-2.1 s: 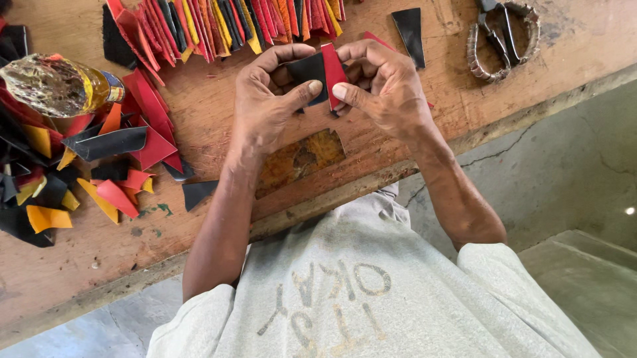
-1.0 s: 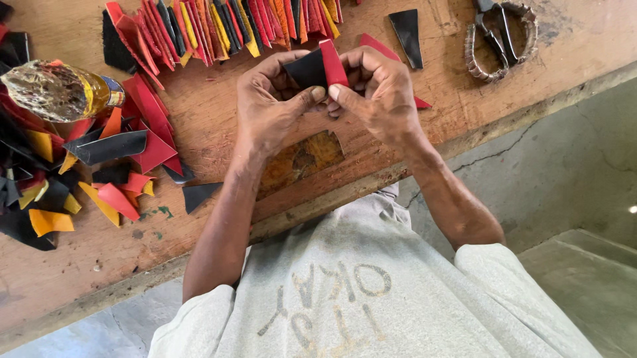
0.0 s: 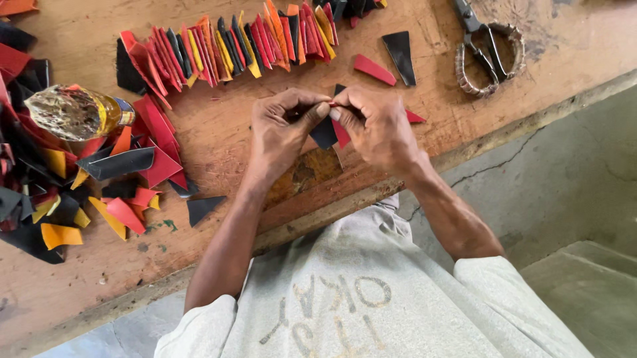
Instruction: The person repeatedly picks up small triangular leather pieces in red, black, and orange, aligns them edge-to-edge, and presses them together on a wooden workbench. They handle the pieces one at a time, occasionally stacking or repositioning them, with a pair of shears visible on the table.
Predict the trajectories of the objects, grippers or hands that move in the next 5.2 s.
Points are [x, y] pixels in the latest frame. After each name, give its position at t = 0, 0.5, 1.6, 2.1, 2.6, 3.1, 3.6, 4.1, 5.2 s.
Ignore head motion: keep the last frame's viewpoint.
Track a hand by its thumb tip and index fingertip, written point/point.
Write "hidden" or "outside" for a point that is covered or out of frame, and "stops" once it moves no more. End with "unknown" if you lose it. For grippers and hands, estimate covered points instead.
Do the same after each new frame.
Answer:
wide black leather piece: [322, 133] [313, 122] [314, 116] [310, 116] [306, 115] hidden hidden hidden hidden
tapered red leather piece: [340, 132] [328, 108] [325, 98] [325, 102] [322, 99] hidden hidden hidden hidden
orange and black leather pair: hidden hidden outside outside [337, 63] [373, 155] [382, 137] [374, 134] [379, 149]
red leather triangle: [413, 117] [413, 117] [413, 117] [413, 117] [413, 117] [413, 117] [429, 116] [402, 138] [391, 124]
rusty rectangular plate: [304, 173] [304, 173] [304, 173] [304, 173] [304, 173] [304, 173] [304, 173] [291, 185] [298, 190]
left hand: [329, 106]/[329, 96] [313, 87]/[315, 86] [313, 88]/[308, 72] [311, 82]/[309, 73] [309, 83]/[307, 72] [346, 140]/[351, 116] [350, 139]/[355, 121] [344, 152]/[367, 131] [368, 154]/[360, 133]
right hand: [329, 111]/[336, 110] [325, 121]/[329, 94] [331, 100]/[324, 87] outside outside [376, 153]/[378, 142] [401, 128]/[420, 100] [391, 145]/[394, 133] [374, 126]/[383, 123]

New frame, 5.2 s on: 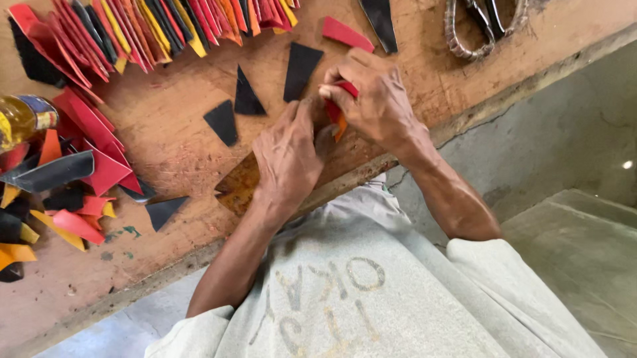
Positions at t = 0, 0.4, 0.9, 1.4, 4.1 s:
orange and black leather pair: [339, 123] [339, 112] [342, 109] [333, 102] outside
red leather triangle: [341, 97] [351, 74] [372, 72] [399, 88] [416, 72]
rusty rectangular plate: [251, 178] [266, 128] stops
left hand: [328, 130]/[316, 105] [332, 129]/[317, 96] [324, 123]/[316, 93] [301, 114]/[302, 97] outside
right hand: [332, 95]/[344, 91] [337, 70]/[349, 66] [354, 63]/[363, 65] [386, 91]/[396, 69] outside

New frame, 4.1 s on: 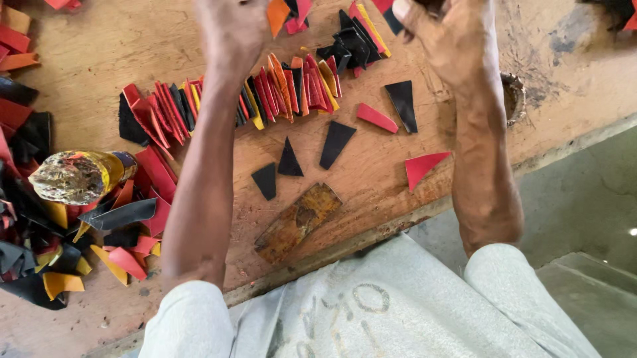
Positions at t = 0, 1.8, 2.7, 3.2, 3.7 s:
orange and black leather pair: [280, 14] [255, 32] hidden hidden hidden
red leather triangle: [422, 167] [422, 167] [422, 167] [415, 170] [407, 172]
large red and black leather pair: [388, 12] [405, 76] [383, 74] [369, 177] [358, 171]
small red and black leather pair: hidden hidden [425, 64] [384, 135] [356, 184]
left hand: outside [275, 2]/outside [315, 30]/[307, 30] [370, 194]/[372, 177] [351, 191]/[346, 184]
right hand: [400, 4]/outside [405, 77]/[412, 74] [405, 67]/[422, 62] [379, 171]/[378, 163] [394, 170]/[405, 158]

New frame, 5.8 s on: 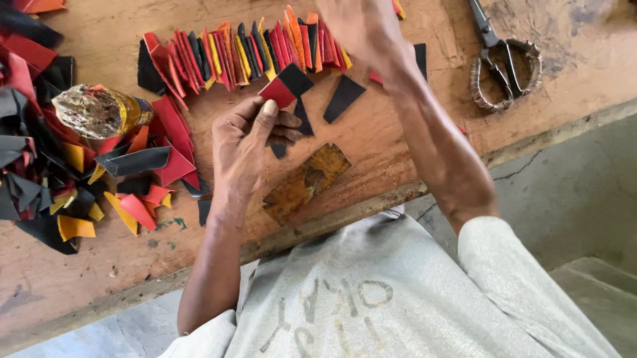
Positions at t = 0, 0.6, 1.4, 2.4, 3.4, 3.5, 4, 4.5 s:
red leather triangle: [462, 130] [430, 121] [405, 129] [413, 147] [416, 113] [423, 120] [429, 130] [429, 130]
small red and black leather pair: [286, 87] [376, 135] [379, 136] [387, 136] [386, 137] [381, 138] [364, 145] [295, 13]
left hand: [272, 101]/[285, 104] [364, 138]/[359, 135] [360, 143]/[373, 132] [365, 140]/[374, 134] [358, 151]/[369, 134] [362, 144]/[367, 130] [360, 138]/[361, 130] [270, 91]/[265, 93]

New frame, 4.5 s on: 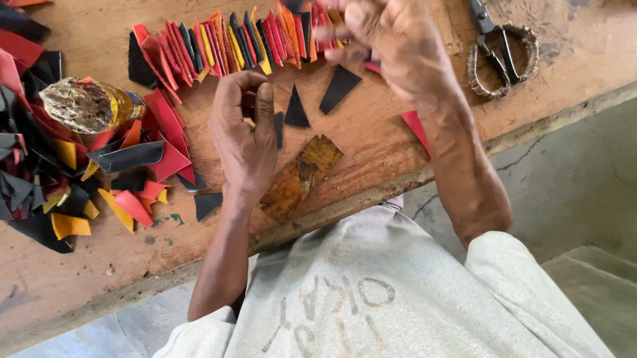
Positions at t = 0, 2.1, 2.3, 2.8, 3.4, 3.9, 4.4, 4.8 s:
narrow red leather strip: [372, 67] [372, 67] [381, 73] [364, 97] [367, 104] [377, 111] [358, 103] [352, 99]
long black leather trapezoid: [339, 88] [339, 88] [339, 88] [339, 88] [339, 91] [337, 99] [334, 102] [334, 107]
left hand: [269, 85]/[264, 86] [310, 107]/[317, 92] [268, 86]/[269, 66] [270, 100]/[275, 84] [327, 102]/[325, 97] [341, 112]/[331, 85] [335, 100]/[325, 87] [335, 107]/[330, 75]
right hand: [351, 19]/[341, 12] [404, 40]/[417, 30] [387, 82]/[397, 66] [370, 99]/[370, 73] [372, 105]/[374, 86] [383, 105]/[385, 96] [365, 103]/[363, 89] [359, 98]/[356, 81]

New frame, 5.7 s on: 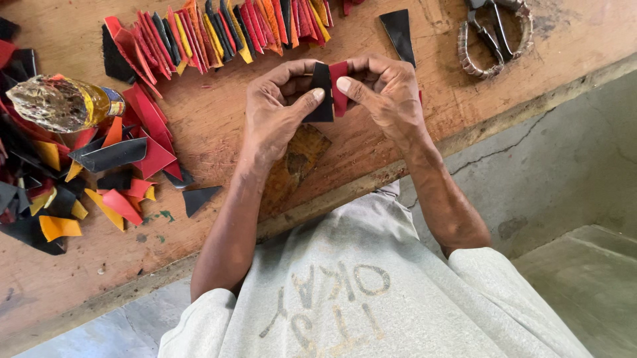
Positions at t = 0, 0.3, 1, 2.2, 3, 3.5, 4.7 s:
long black leather trapezoid: [320, 93] [317, 101] [313, 103] [311, 100] [315, 87] [319, 93] [315, 80]
left hand: [322, 91]/[317, 63] [321, 88]/[325, 77] [317, 89]/[320, 77] [319, 90]/[319, 66] [322, 100]/[313, 48] [323, 103]/[326, 60] [323, 100]/[310, 51]
right hand: [341, 84]/[340, 71] [337, 79]/[336, 79] [333, 82]/[334, 80] [333, 83]/[332, 77] [338, 92]/[340, 96] [344, 93]/[344, 100] [339, 99]/[337, 91]

